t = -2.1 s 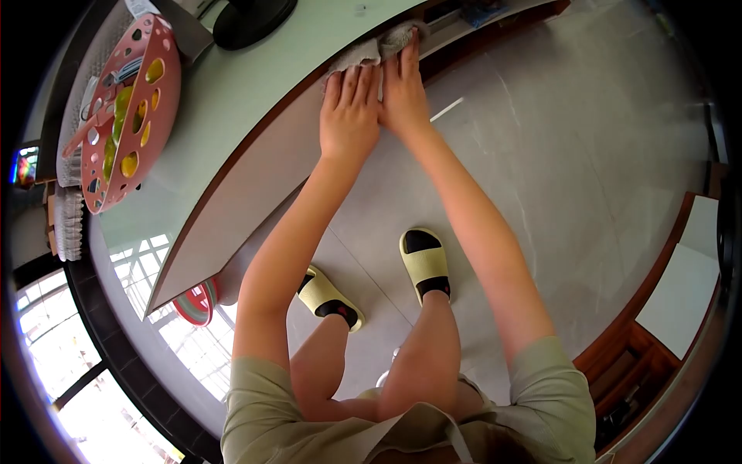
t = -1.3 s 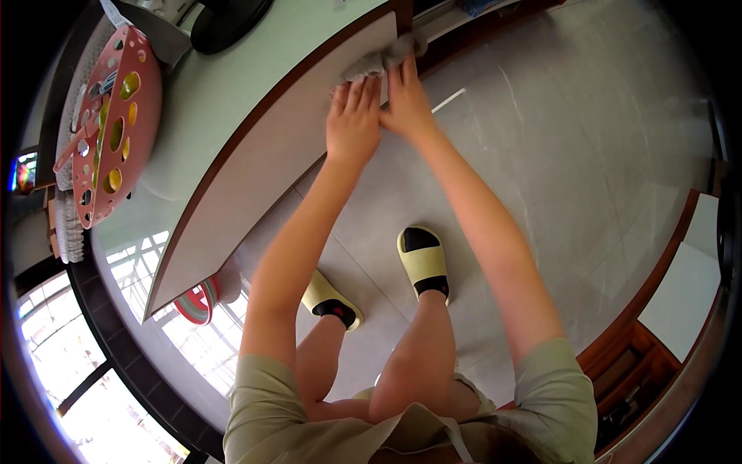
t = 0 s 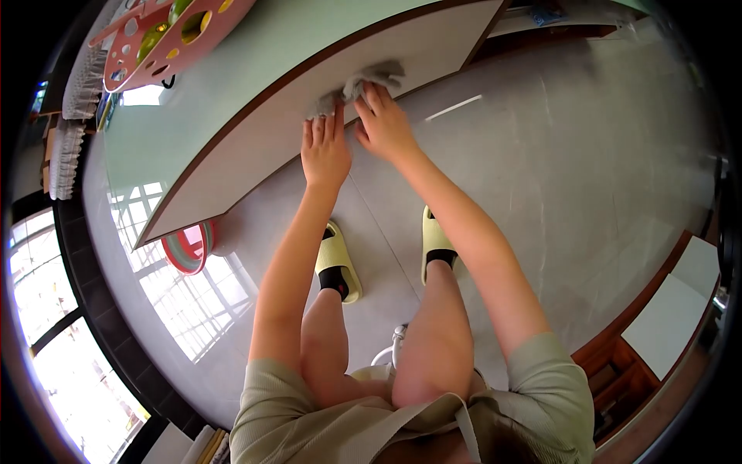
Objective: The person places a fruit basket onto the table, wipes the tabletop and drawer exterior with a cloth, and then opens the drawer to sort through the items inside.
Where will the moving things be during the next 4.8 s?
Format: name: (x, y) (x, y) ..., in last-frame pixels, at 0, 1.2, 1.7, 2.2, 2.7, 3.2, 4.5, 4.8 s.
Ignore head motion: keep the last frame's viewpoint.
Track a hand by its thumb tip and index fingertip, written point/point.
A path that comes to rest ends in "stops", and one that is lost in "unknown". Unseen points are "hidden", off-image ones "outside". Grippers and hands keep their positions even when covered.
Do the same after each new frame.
grey cleaning cloth: (357, 87) (252, 122) (279, 151) (229, 166) (217, 195) (214, 210) (205, 212) (216, 217)
left hand: (339, 135)/(335, 103) (265, 168)/(247, 142) (278, 192)/(273, 167) (241, 198)/(210, 183) (247, 214)/(214, 203) (245, 213)/(219, 211) (228, 205)/(212, 217) (230, 209)/(224, 204)
right hand: (358, 124)/(354, 95) (260, 163)/(245, 139) (294, 180)/(278, 162) (254, 185)/(234, 174) (235, 207)/(212, 203) (225, 223)/(210, 219) (214, 221)/(202, 226) (223, 216)/(213, 217)

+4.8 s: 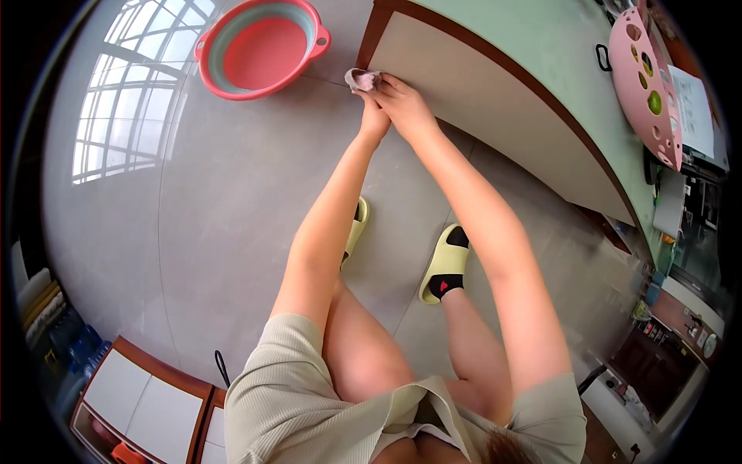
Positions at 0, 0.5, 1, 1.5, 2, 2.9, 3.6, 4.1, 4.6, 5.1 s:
grey cleaning cloth: (363, 80) (424, 108) (415, 103) (408, 85) (453, 100) (403, 98) (454, 119) (503, 152) (489, 138) (537, 170)
left hand: (390, 95)/(371, 79) (427, 121)/(435, 112) (422, 101)/(424, 96) (397, 79)/(422, 79) (425, 98)/(447, 90) (381, 101)/(407, 96) (447, 120)/(457, 126) (494, 143)/(502, 146) (477, 132)/(488, 135) (523, 158)/(530, 162)
right hand: (385, 94)/(374, 81) (439, 132)/(431, 115) (436, 124)/(429, 113) (415, 115)/(409, 105) (449, 126)/(442, 100) (411, 121)/(405, 95) (454, 140)/(451, 121) (510, 166)/(511, 156) (503, 156)/(498, 146) (547, 177)/(545, 178)

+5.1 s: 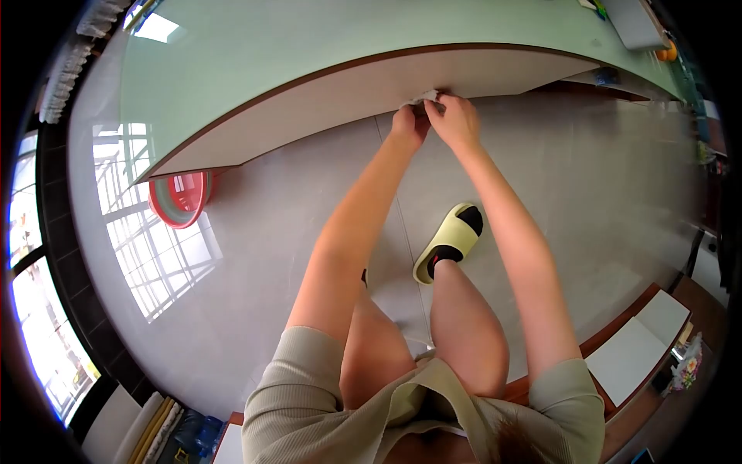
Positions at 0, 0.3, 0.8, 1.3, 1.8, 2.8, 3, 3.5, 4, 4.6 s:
grey cleaning cloth: (424, 100) (322, 110) (423, 92) (373, 103) (467, 84) (506, 81) (486, 91) (450, 90) (470, 72) (331, 8)
left hand: (409, 99)/(423, 94) (348, 108)/(366, 99) (413, 93)/(425, 87) (383, 100)/(399, 94) (465, 85)/(475, 80) (515, 80)/(523, 83) (493, 89)/(497, 85) (451, 91)/(456, 91) (482, 95)/(473, 65) (293, 100)/(260, 49)
right hand: (426, 103)/(433, 102) (319, 122)/(327, 121) (437, 94)/(440, 94) (397, 108)/(398, 107) (484, 90)/(486, 93) (523, 79)/(519, 83) (507, 84)/(501, 86) (473, 86)/(467, 91) (506, 108)/(500, 86) (383, 61)/(374, 32)

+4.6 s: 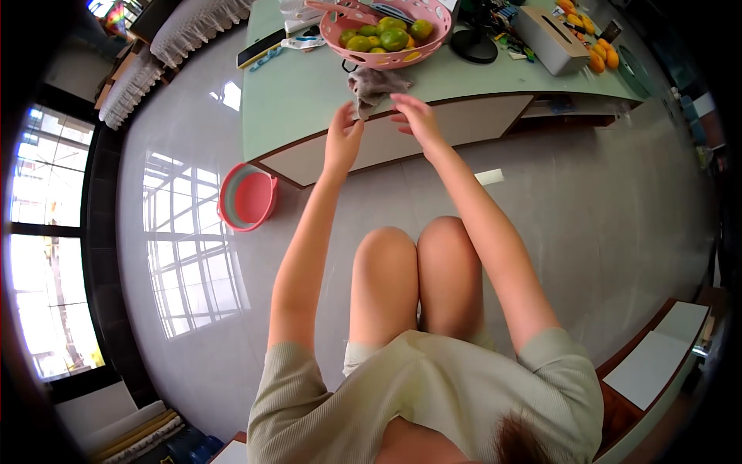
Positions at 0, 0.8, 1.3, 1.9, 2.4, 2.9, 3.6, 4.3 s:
wooden drawer with white front: (383, 139) (395, 138) (392, 156) (410, 188) (412, 222) (420, 246) (417, 258) (417, 258)
left hand: (363, 123)/(348, 101) (352, 132)/(362, 127) (361, 172)/(356, 149) (367, 245)/(365, 207) (349, 243)/(354, 229) (319, 205)/(303, 185) (325, 206)/(304, 191) (326, 212)/(317, 206)
right hand: (398, 107)/(395, 97) (409, 119)/(409, 106) (396, 163)/(393, 134) (418, 228)/(415, 207) (403, 222)/(406, 215) (364, 258)/(369, 252) (365, 256)/(372, 258) (365, 198)/(389, 193)

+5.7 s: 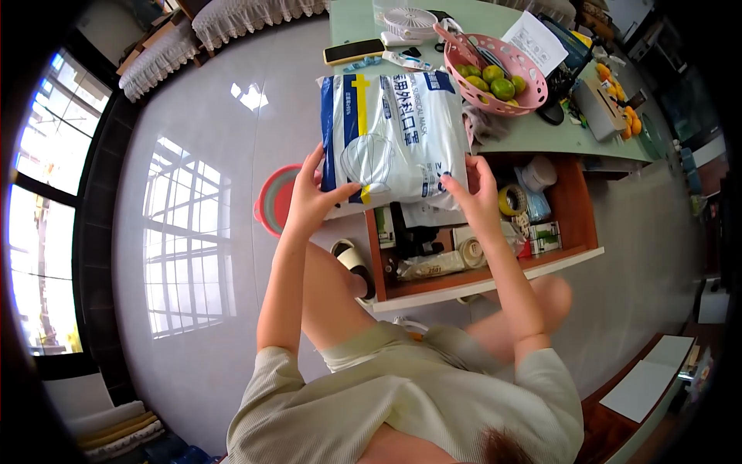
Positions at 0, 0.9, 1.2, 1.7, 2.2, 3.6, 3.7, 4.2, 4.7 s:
blue and white face mask pack: (392, 137) (388, 112) stops
white pouch with printed label: (431, 216) (431, 216) (431, 216) (431, 216) (447, 196) (457, 212) (460, 218) (464, 216) (412, 116)
left hand: (357, 188)/(329, 145) (352, 131)/(316, 106) (368, 165)/(362, 137) (418, 226)/(421, 214) (416, 208)/(407, 200) (426, 234)/(426, 216) (425, 240)/(427, 222) (397, 246)/(401, 217) (333, 153)/(332, 126)
right hand: (444, 179)/(454, 159) (452, 151)/(463, 126) (464, 219)/(463, 205) (468, 225)/(466, 218) (479, 213)/(481, 206) (496, 210)/(497, 210) (502, 216)/(504, 216) (536, 222)/(535, 216) (495, 108)/(495, 104)

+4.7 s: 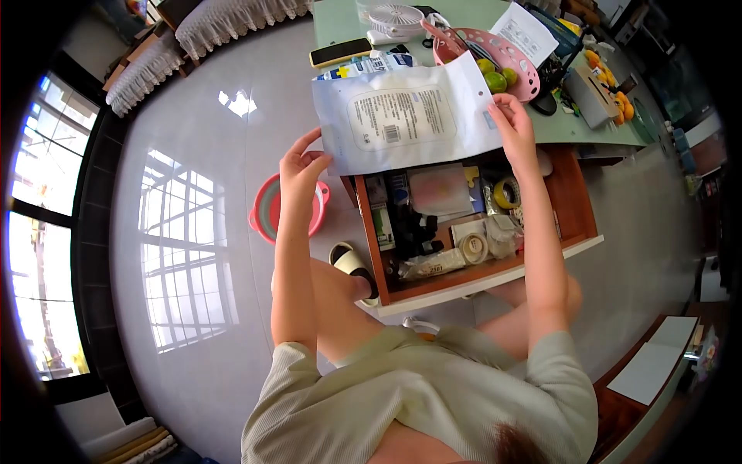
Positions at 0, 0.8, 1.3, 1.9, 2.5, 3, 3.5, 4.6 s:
white pouch with printed label: (406, 116) (393, 92) stops
pink and white pouch with flower logo: (438, 189) (438, 189) (438, 189) (438, 189) (440, 192) (443, 188) (464, 204) (393, 81)
left hand: (328, 159)/(325, 132) (337, 124)/(319, 104) (416, 175)/(428, 168) (434, 225)/(429, 215) (425, 212)/(417, 205) (430, 205)/(419, 198) (431, 216)/(427, 199) (349, 90)/(339, 84)
right hand: (491, 104)/(490, 99) (478, 95)/(481, 78) (517, 184)/(513, 180) (473, 205)/(471, 204) (459, 200)/(464, 197) (465, 193)/(462, 196) (499, 216)/(492, 218) (440, 98)/(444, 75)

